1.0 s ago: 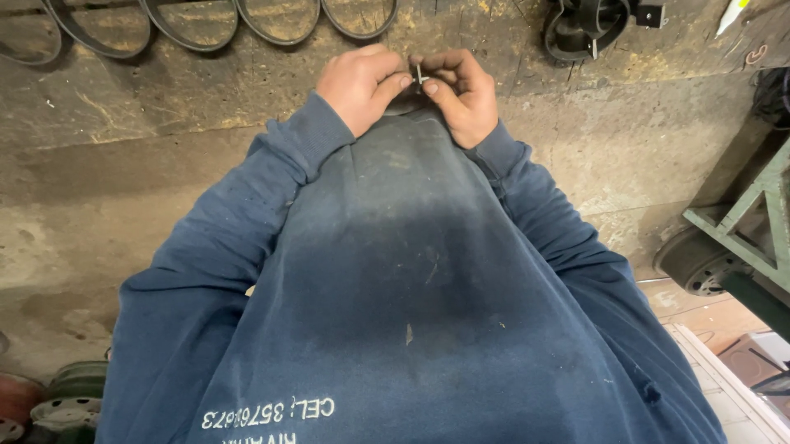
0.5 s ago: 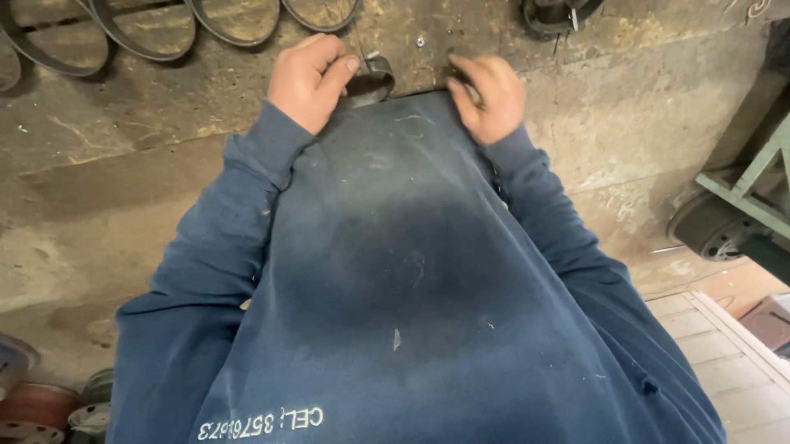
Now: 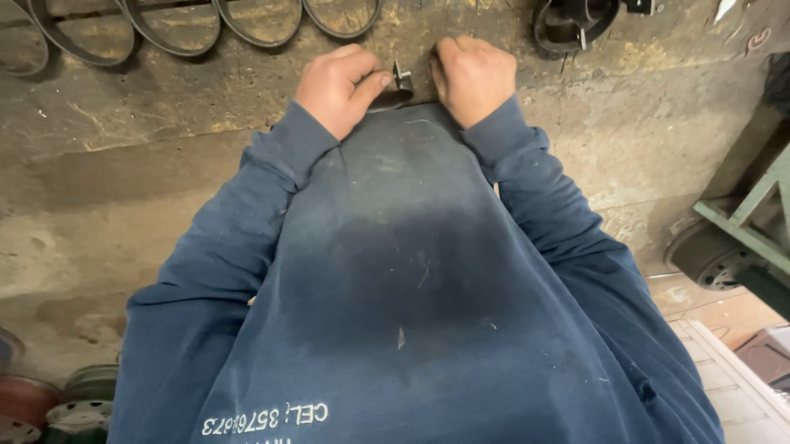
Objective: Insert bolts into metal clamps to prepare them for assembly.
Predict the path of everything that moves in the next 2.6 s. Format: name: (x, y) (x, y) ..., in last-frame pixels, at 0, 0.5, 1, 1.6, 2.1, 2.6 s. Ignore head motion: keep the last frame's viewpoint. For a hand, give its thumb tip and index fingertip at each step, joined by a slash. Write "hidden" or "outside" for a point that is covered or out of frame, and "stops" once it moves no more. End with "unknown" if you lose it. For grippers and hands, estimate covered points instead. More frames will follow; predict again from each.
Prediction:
small silver nut: (437, 56) (436, 65) (413, 80) (415, 80) stops
left hand: (386, 75)/(375, 75) (388, 76)/(372, 79) (391, 80)/(376, 82) (393, 83)/(379, 81) (395, 82)/(380, 80) (399, 86)/(384, 84)
right hand: (435, 62)/(447, 60) (435, 72)/(449, 67) (419, 90)/(421, 74) (418, 87)/(419, 72) (422, 60)/(426, 85) (440, 94)/(429, 75)

